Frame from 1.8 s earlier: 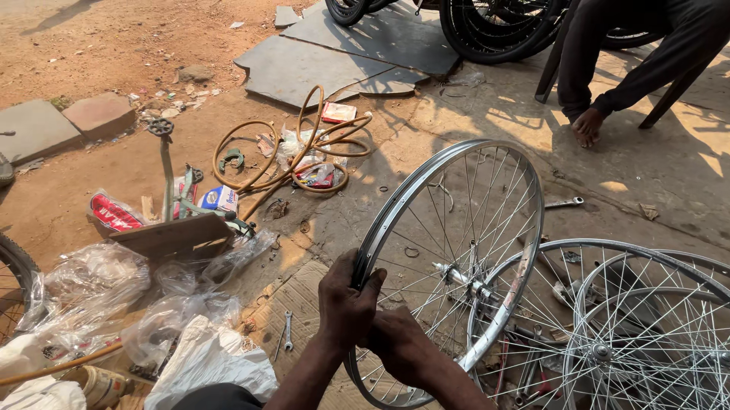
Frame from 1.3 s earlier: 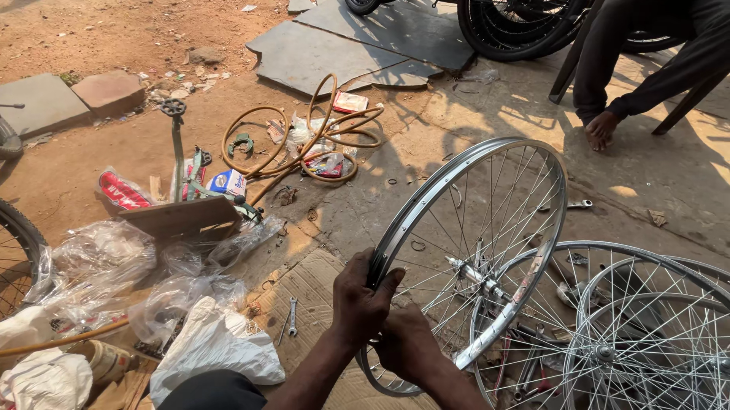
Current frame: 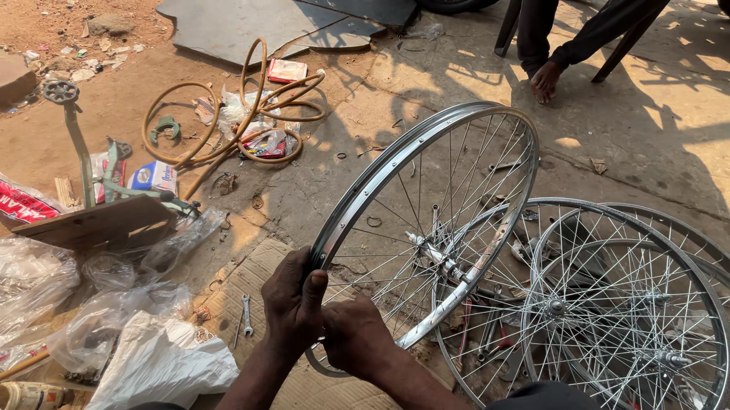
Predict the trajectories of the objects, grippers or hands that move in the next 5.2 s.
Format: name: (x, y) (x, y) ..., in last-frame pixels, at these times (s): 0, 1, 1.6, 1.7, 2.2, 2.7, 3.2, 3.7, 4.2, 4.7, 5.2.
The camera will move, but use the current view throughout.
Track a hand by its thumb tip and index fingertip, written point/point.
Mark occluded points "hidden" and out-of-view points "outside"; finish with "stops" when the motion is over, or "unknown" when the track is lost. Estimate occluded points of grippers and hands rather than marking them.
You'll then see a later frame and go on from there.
small round metal spoke key: hidden hidden (322, 325) (322, 325) (317, 328) hidden hidden hidden hidden hidden (347, 316)
left hand: (322, 271)/(321, 252) (347, 258)/(323, 242) (336, 265)/(318, 244) (337, 265)/(318, 245) (336, 267)/(316, 241) (336, 271)/(316, 251) (338, 273)/(321, 251) (328, 272)/(313, 251) (335, 273)/(319, 252) (340, 252)/(325, 230) (344, 261)/(328, 245)
right hand: (329, 340)/(322, 331) (329, 310)/(332, 308) (314, 336)/(317, 326) (313, 326)/(314, 322) (313, 338)/(315, 322) (315, 350)/(316, 328) (323, 355)/(318, 335) (309, 344)/(311, 323) (317, 340)/(313, 327) (321, 353)/(316, 338) (351, 325)/(351, 321)

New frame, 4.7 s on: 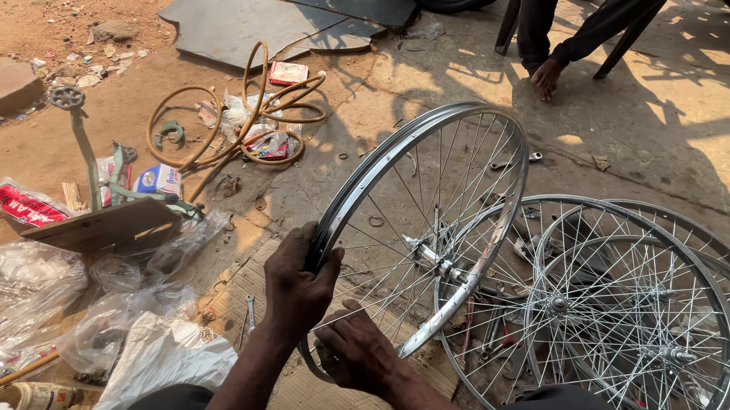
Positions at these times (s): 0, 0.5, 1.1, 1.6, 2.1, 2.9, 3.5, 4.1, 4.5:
small round metal spoke key: hidden (349, 313) (323, 335) (321, 337) (319, 340) (316, 330) (315, 332) (312, 329) hidden
left hand: (341, 250)/(326, 228) (344, 259)/(329, 243) (342, 262)/(325, 243) (343, 268)/(326, 249) (341, 266)/(324, 249) (336, 253)/(316, 228) (318, 260)/(301, 232) (323, 262)/(310, 244) (331, 266)/(312, 241)
right hand: (323, 351)/(319, 335) (353, 322)/(352, 318) (326, 339)/(324, 332) (328, 335)/(327, 334) (320, 349)/(323, 341) (314, 327)/(316, 327) (319, 351)/(311, 333) (313, 346)/(305, 331) (316, 331)/(317, 331)

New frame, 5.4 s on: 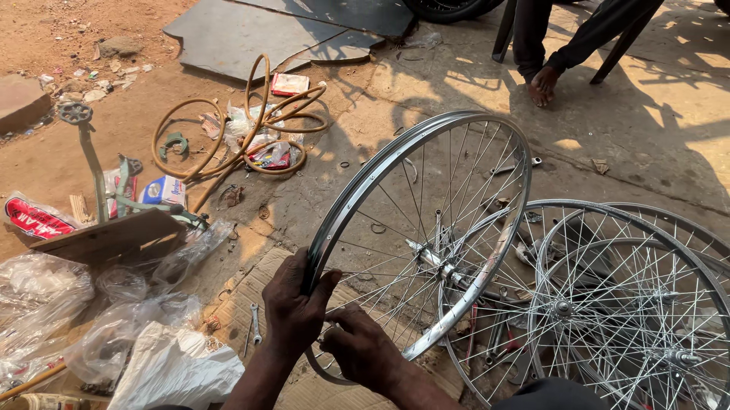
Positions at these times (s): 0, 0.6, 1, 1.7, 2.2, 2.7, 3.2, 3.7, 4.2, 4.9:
small round metal spoke key: hidden (335, 340) (332, 343) (331, 341) (332, 340) (334, 340) (343, 318) (332, 322) (332, 329) (326, 333)
left hand: (338, 271)/(322, 249) (357, 265)/(339, 245) (359, 267)/(340, 243) (359, 261)/(342, 240) (356, 263)/(340, 243) (358, 266)/(342, 246) (352, 265)/(338, 242) (349, 253)/(330, 231) (343, 265)/(324, 248) (343, 269)/(324, 247)
right hand: (325, 344)/(332, 338) (338, 349)/(336, 342) (332, 349)/(334, 342) (330, 346)/(335, 335) (331, 349)/(327, 338) (337, 334)/(339, 330) (349, 332)/(353, 319) (338, 323)/(338, 316) (327, 332)/(330, 320) (331, 344)/(327, 328)

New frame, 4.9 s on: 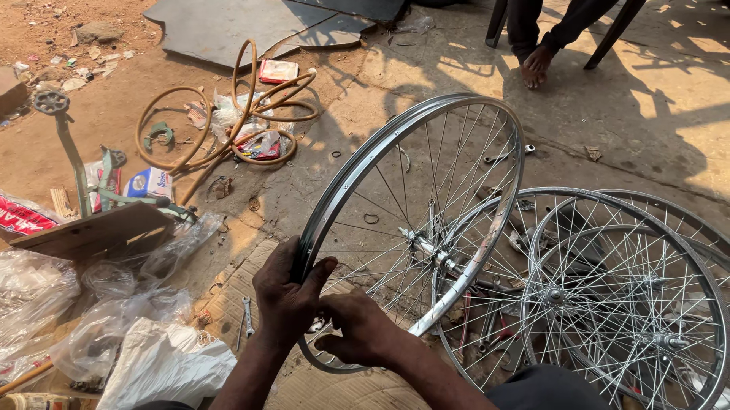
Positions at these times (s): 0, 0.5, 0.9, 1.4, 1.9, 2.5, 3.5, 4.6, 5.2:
silver spoked bicycle wheel: (427, 247) (430, 249) (429, 250) (427, 248) (417, 249) (420, 257) (425, 256) (441, 255) (440, 253)
small round metal spoke key: (318, 326) (318, 328) (323, 329) (328, 304) hidden hidden hidden hidden (330, 329)
left hand: (334, 262)/(314, 239) (337, 263)/(321, 245) (338, 266)/(319, 244) (328, 261)/(320, 249) (331, 241)/(314, 234) (325, 264)/(305, 245) (323, 264)/(309, 250) (348, 279)/(339, 264) (345, 274)/(331, 259)
right hand: (323, 337)/(319, 321) (319, 339)/(324, 320) (324, 346)/(322, 326) (327, 318)/(334, 307) (316, 311)/(312, 307) (312, 332)/(305, 330) (309, 334)/(311, 327) (333, 327)/(336, 323) (324, 337)/(326, 326)

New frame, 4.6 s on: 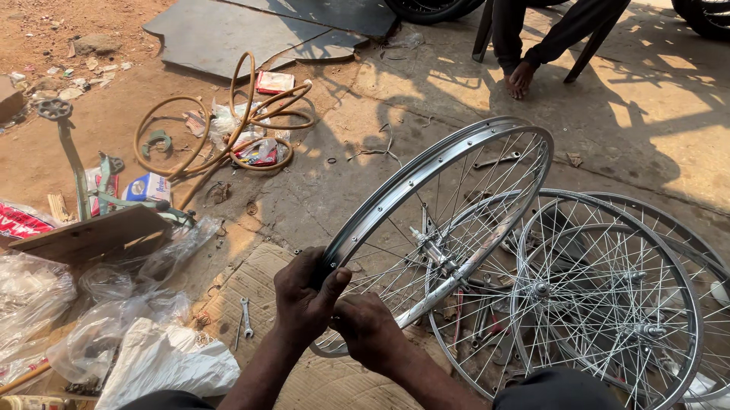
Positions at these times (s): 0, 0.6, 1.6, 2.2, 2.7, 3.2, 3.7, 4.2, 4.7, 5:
left hand: (347, 271)/(338, 257) (344, 266)/(331, 253) (343, 259)/(333, 249) (352, 258)/(339, 252) (352, 257)/(339, 252) (350, 255)/(338, 250) (351, 264)/(337, 255) (349, 254)/(336, 251) (352, 265)/(340, 254) (350, 258)/(338, 254)
right hand: (332, 321)/(335, 317) (323, 331)/(325, 320) (328, 323)/(340, 311) (329, 325)/(335, 313) (333, 320)/(336, 311) (323, 335)/(328, 323) (323, 316)/(331, 324) (319, 330)/(325, 310) (320, 324)/(323, 314) (321, 314)/(324, 317)

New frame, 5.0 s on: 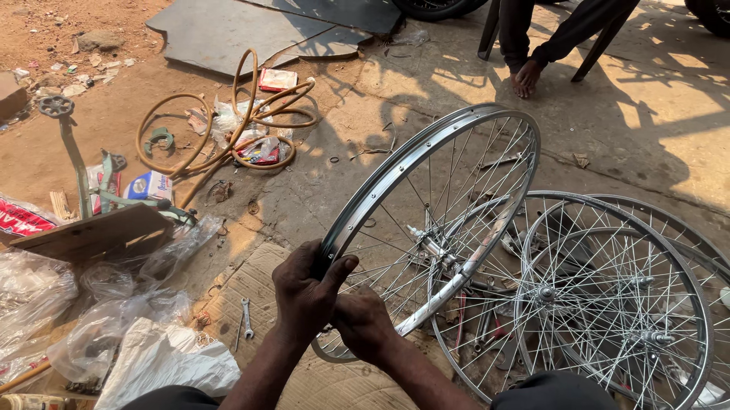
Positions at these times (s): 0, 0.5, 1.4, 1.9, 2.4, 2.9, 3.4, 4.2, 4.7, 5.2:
silver spoked bicycle wheel: (433, 246) (432, 246) (431, 245) (430, 244) (428, 244) (429, 245) (425, 246) (418, 240) (421, 243) (424, 244)
small round metal spoke key: (326, 327) (326, 327) (325, 329) (339, 313) (337, 307) (336, 300) (334, 293) (325, 324) (324, 328) (320, 334)
left hand: (351, 261)/(338, 257) (353, 260)/(339, 252) (345, 261)/(333, 254) (341, 258)/(331, 254) (346, 258)/(334, 254) (347, 260)/(337, 255) (343, 245)/(331, 243) (341, 248)/(329, 231) (338, 252)/(324, 236) (338, 256)/(326, 241)
right hand: (322, 316)/(325, 319) (321, 318)/(328, 317) (330, 313)/(328, 317) (330, 324)/(342, 315) (326, 328)/(332, 316) (336, 320)/(335, 313) (337, 304)/(340, 295) (324, 329)/(329, 325) (328, 334)/(329, 327) (322, 321)/(316, 316)

